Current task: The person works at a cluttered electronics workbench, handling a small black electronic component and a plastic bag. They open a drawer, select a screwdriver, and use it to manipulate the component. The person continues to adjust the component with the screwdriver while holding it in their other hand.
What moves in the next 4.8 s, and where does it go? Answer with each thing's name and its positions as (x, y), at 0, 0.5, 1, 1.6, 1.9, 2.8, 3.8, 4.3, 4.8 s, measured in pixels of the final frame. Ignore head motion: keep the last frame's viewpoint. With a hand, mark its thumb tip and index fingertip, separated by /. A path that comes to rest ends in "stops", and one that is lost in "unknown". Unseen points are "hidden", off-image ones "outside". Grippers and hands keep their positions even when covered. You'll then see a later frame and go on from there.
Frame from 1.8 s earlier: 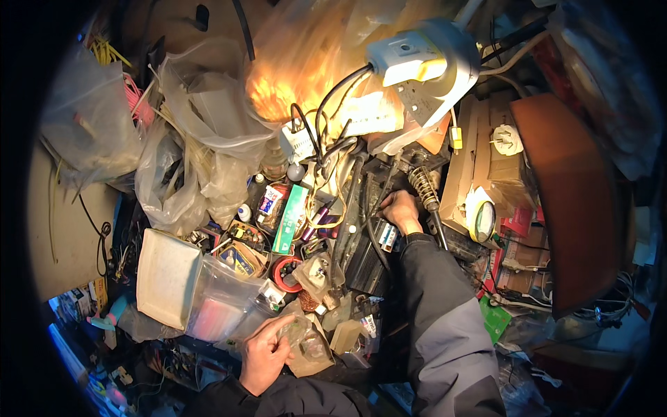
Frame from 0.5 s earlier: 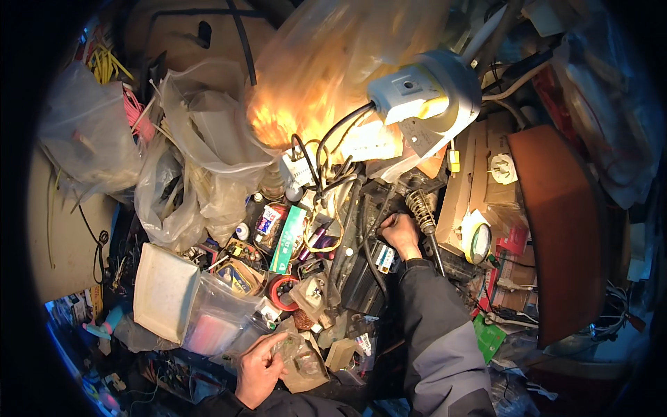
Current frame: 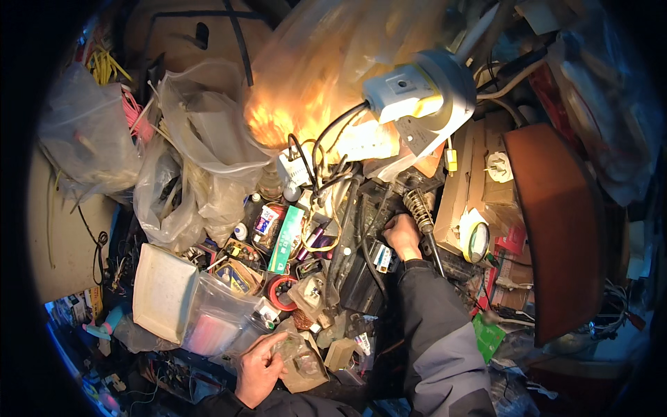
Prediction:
right hand: (384, 231)/(387, 228) (378, 230)/(376, 220) (374, 225)/(373, 219) (383, 216)/(384, 216) (377, 214)/(385, 214) (386, 249)/(390, 244) (396, 263)/(397, 257) (398, 265)/(398, 259) (380, 228)/(385, 224)

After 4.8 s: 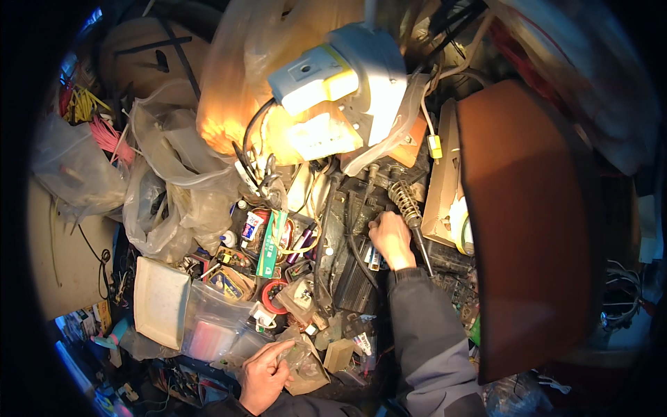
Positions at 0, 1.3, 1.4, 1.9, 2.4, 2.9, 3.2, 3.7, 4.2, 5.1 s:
right hand: (373, 224)/(379, 221) (373, 227)/(373, 221) (373, 226)/(369, 223) (369, 226)/(365, 225) (365, 230)/(363, 226) (369, 223)/(373, 222) (362, 220)/(372, 219) (357, 218)/(366, 214) (369, 219)/(380, 231) (390, 260)/(394, 271)

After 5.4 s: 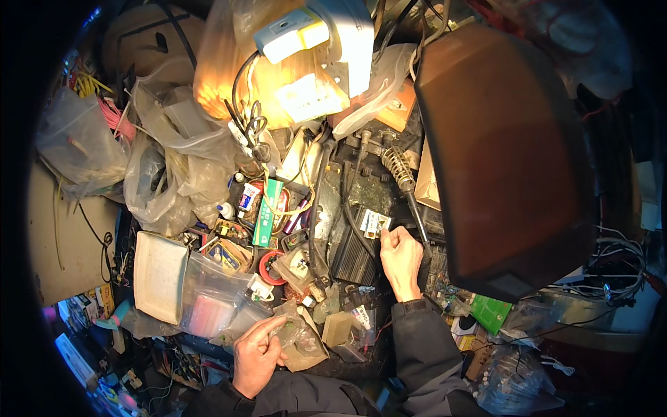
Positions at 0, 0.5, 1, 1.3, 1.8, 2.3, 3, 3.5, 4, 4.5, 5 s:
right hand: (385, 236)/(391, 243) (389, 233)/(392, 221) (390, 205)/(391, 190) (392, 204)/(389, 187) (382, 203)/(375, 180) (376, 205)/(364, 187) (394, 208)/(385, 194) (373, 196)/(378, 190) (366, 196)/(365, 191) (362, 195)/(366, 186) (363, 190)/(360, 184)

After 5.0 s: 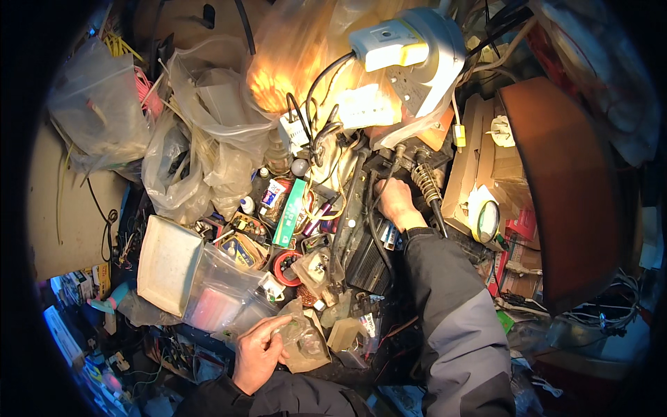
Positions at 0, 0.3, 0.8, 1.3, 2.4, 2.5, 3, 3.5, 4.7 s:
small clear plastic bag: (293, 327) (285, 327) (279, 325) (274, 327) (285, 328) (284, 330) (288, 333) (287, 333) (297, 335)
black ribbed electronic unit with label: (374, 257) (374, 257) hidden hidden hidden hidden (373, 255) (383, 240) (388, 220)
left hand: (279, 337)/(289, 321) (275, 337)/(284, 320) (274, 337)/(283, 320) (273, 339)/(280, 322) (284, 342)/(294, 326) (283, 342)/(294, 326) (283, 343)/(293, 328) (281, 343)/(290, 328) (282, 350)/(291, 334)
right hand: (382, 199)/(380, 194) (381, 200)/(378, 195) (371, 197)/(373, 194) (385, 189)/(387, 195) (396, 244)/(404, 240) (395, 244)/(403, 239) (367, 297)/(380, 285) (382, 279)/(385, 268) (377, 257)/(378, 255)

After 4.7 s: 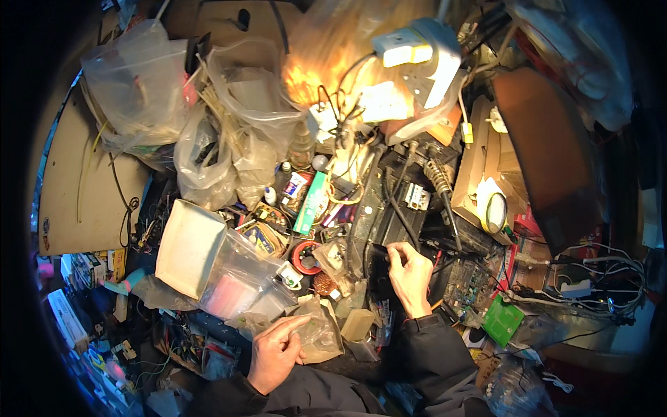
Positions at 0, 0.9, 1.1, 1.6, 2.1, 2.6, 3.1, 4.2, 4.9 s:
small clear plastic bag: (311, 326) (302, 320) (300, 320) (298, 317) (308, 317) (345, 293) (352, 295) (352, 295) hidden
black ribbed electronic unit with label: (402, 217) (402, 217) (402, 217) (402, 217) (402, 217) (402, 217) hidden (402, 221) (407, 233)
left hand: (297, 336)/(307, 320) (285, 330)/(296, 315) (285, 330)/(295, 314) (280, 328)/(292, 310) (294, 330)/(306, 314) (356, 299)/(363, 284) (403, 204)/(406, 190) (408, 198)/(411, 188) (414, 187)/(415, 192)
right hand: (392, 248)/(393, 247) (411, 163)/(407, 161) (414, 159)/(410, 165) (411, 185)/(420, 180) (381, 292)/(377, 280) (419, 236)/(419, 223) (418, 216)/(424, 206) (422, 216)/(421, 217) (425, 208)/(424, 200)

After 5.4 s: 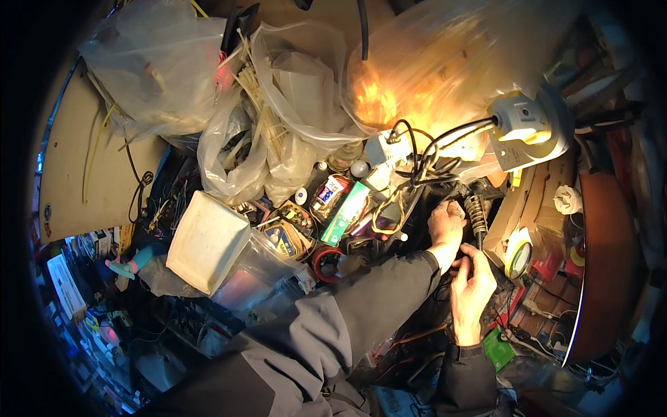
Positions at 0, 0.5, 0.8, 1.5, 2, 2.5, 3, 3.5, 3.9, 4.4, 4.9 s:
right hand: (466, 258)/(464, 247) (481, 230)/(479, 211) (469, 224)/(470, 199) (456, 217)/(462, 203) (454, 210)/(460, 207) (452, 216)/(459, 207) (451, 217)/(457, 210) (449, 221)/(463, 201) (443, 206)/(460, 207) (436, 228)/(449, 213) (442, 285)/(446, 298)

